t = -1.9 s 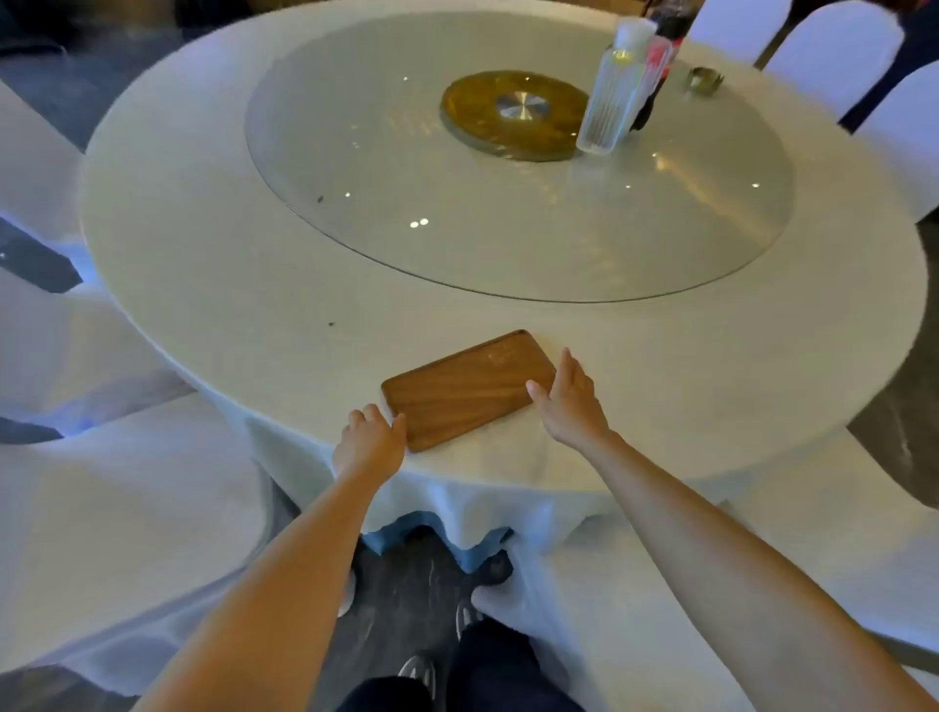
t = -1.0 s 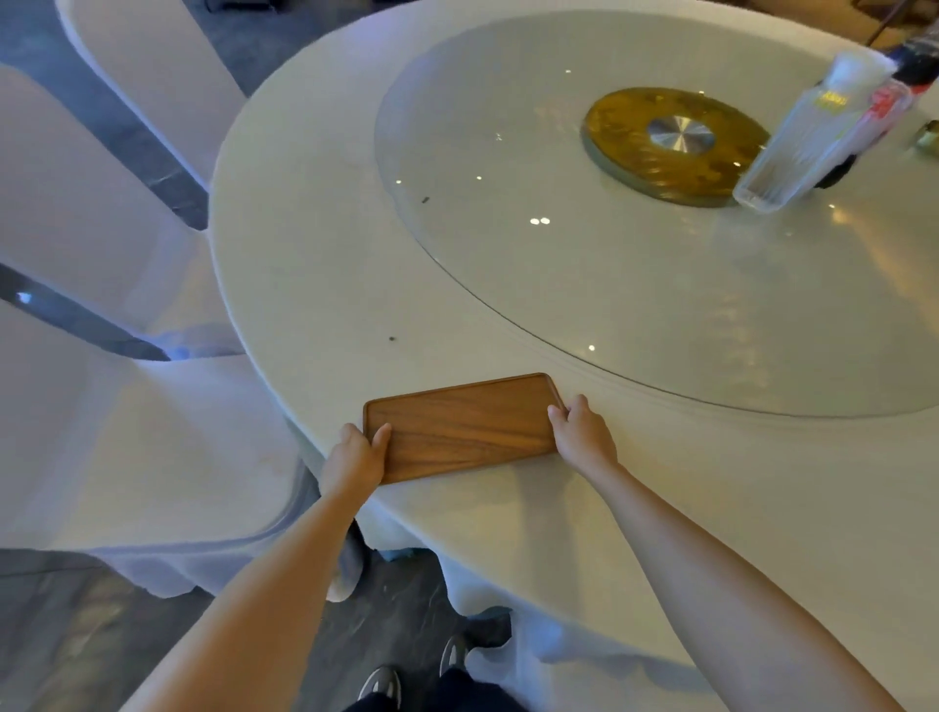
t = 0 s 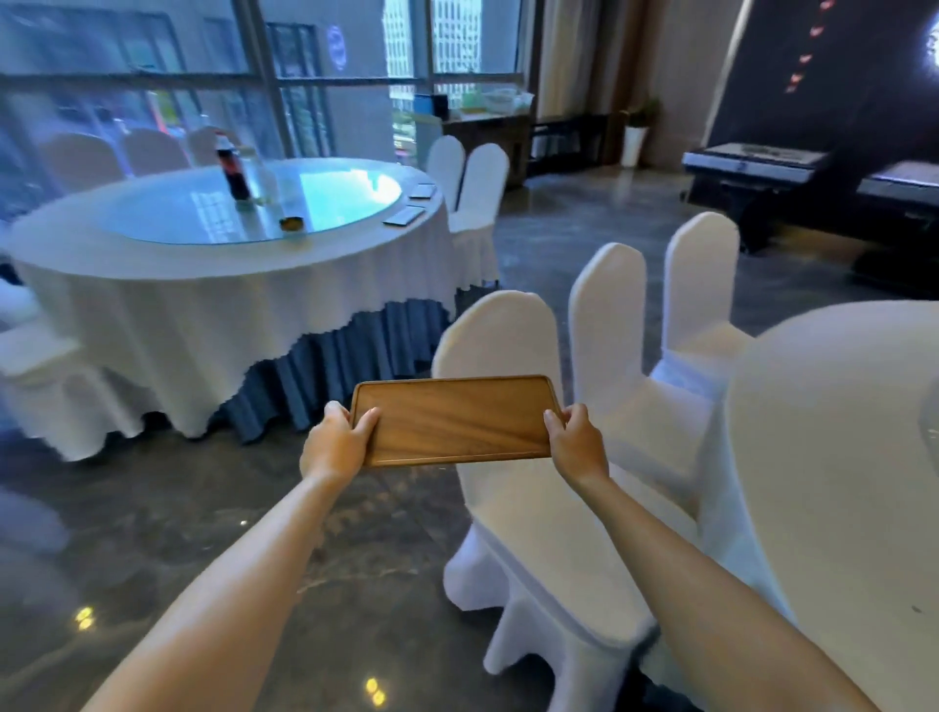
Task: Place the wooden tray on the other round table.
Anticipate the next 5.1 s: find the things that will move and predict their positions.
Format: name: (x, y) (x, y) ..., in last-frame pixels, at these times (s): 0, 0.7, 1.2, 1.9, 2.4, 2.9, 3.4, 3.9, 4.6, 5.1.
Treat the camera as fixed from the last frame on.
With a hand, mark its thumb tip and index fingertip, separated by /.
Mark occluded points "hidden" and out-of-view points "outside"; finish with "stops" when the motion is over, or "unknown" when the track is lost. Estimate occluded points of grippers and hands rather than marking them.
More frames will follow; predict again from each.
light brown wooden tray: (456, 420) (287, 331) (309, 268) (358, 214) (409, 195) (421, 191) (409, 193) (405, 207) stops
left hand: (372, 404)/(351, 424) (218, 332)/(202, 350) (261, 263)/(248, 276) (327, 207)/(319, 216) (383, 191)/(377, 198) (395, 190)/(391, 200) (386, 197)/(382, 207) (385, 213)/(385, 224) stops
right hand: (549, 409)/(554, 421) (352, 310)/(363, 318) (359, 256)/(368, 264) (393, 209)/(402, 217) (439, 190)/(445, 197) (447, 183)/(451, 190) (430, 183)/(433, 190) (418, 199)/(421, 204) stops

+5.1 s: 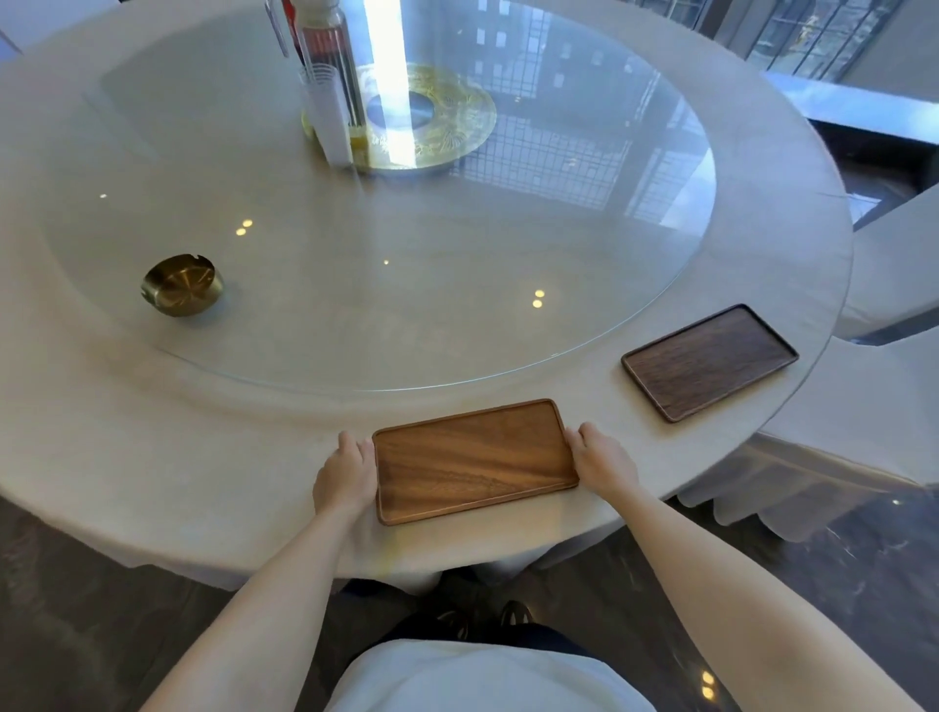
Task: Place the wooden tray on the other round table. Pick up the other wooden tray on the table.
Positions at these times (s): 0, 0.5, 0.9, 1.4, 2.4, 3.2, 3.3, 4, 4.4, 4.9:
dark brown wooden tray: (709, 361) (709, 361) (709, 361) (701, 363) (608, 358) (474, 452) stops
left hand: (361, 436)/(354, 453) (486, 363)/(476, 377) (622, 353)/(605, 370) (635, 362)/(599, 372) (519, 342)/(502, 357) (369, 427)/(363, 444) (366, 431)/(359, 446) (366, 434)/(360, 443) (368, 435)/(358, 451) (404, 448)/(378, 470)
right hand: (571, 424)/(577, 452) (655, 380)/(663, 386) (771, 332)/(776, 330) (778, 328)/(783, 331) (700, 324)/(701, 347) (568, 422)/(577, 446) (564, 425)/(572, 448) (564, 432)/(575, 451) (560, 431)/(570, 444) (547, 432)/(561, 444)

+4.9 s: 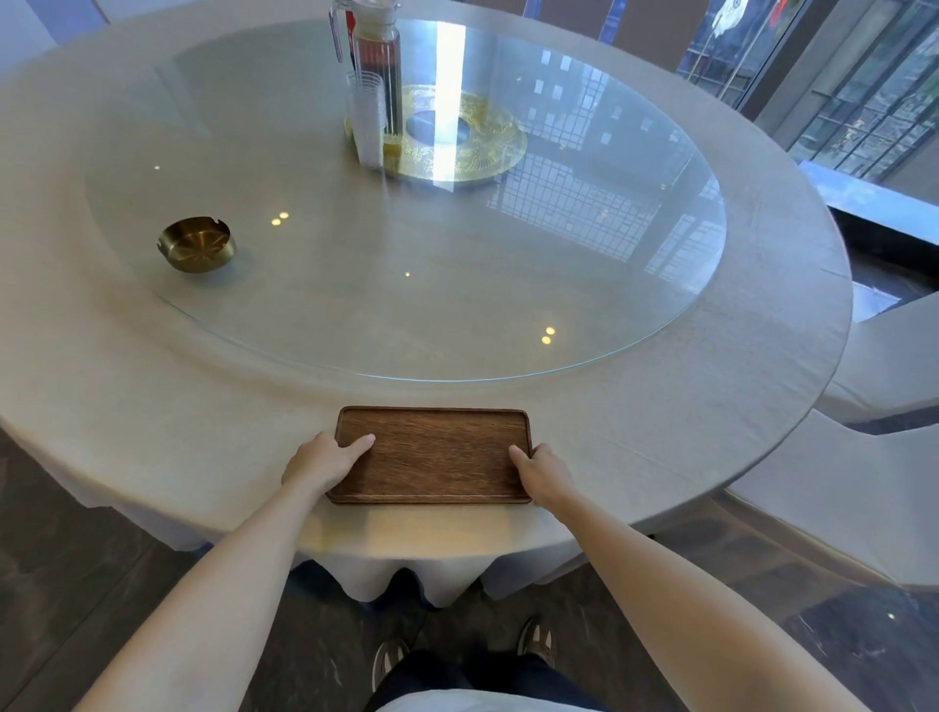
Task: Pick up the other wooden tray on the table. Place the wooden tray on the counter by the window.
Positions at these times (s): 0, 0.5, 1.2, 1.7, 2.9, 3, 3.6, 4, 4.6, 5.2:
light brown wooden tray: hidden hidden (741, 482) outside outside outside outside outside outside outside
light brown wooden tray: hidden hidden (728, 484) outside outside outside outside outside outside outside
dark brown wooden tray: (431, 454) (445, 451) (764, 441) outside outside outside outside outside outside outside
left hand: (369, 433)/(341, 451) (386, 427)/(345, 451) (713, 388)/(647, 394) outside outside outside outside outside outside outside
right hand: (511, 444)/(525, 460) (528, 455)/(525, 476) (877, 499)/(857, 517) outside outside outside outside outside outside outside

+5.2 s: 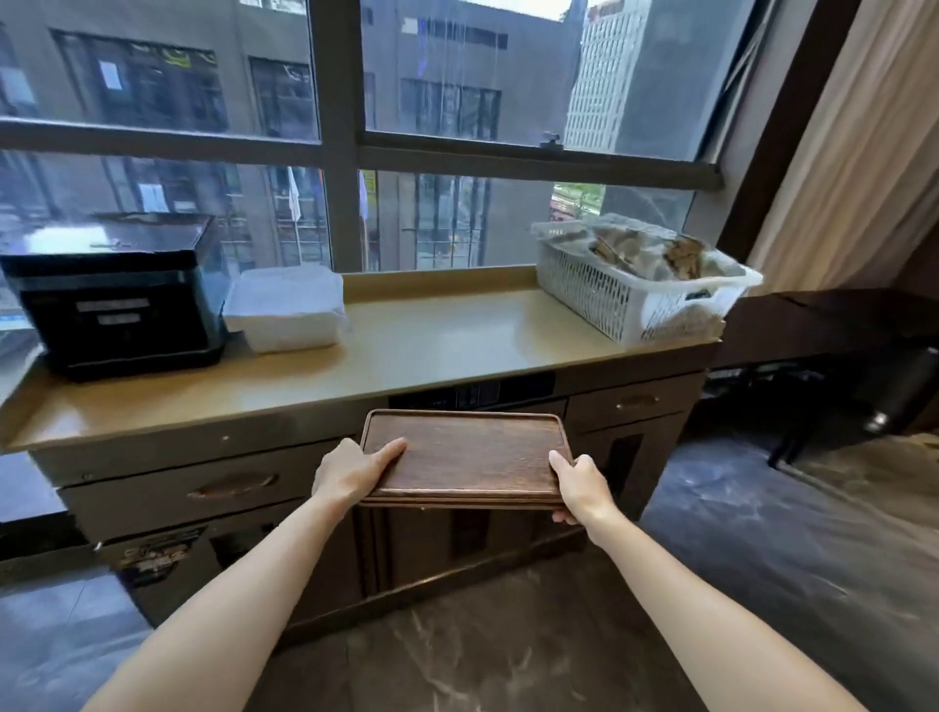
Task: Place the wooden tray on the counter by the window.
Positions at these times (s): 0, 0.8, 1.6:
light brown wooden tray: (462, 501) (461, 329) hidden
light brown wooden tray: (462, 506) (462, 331) hidden
dark brown wooden tray: (464, 455) (457, 308) (430, 300)
left hand: (402, 435)/(368, 461) (426, 300)/(406, 320) (402, 292)/(384, 308)
right hand: (554, 449)/(563, 467) (501, 302)/(507, 313) (466, 290)/(471, 303)

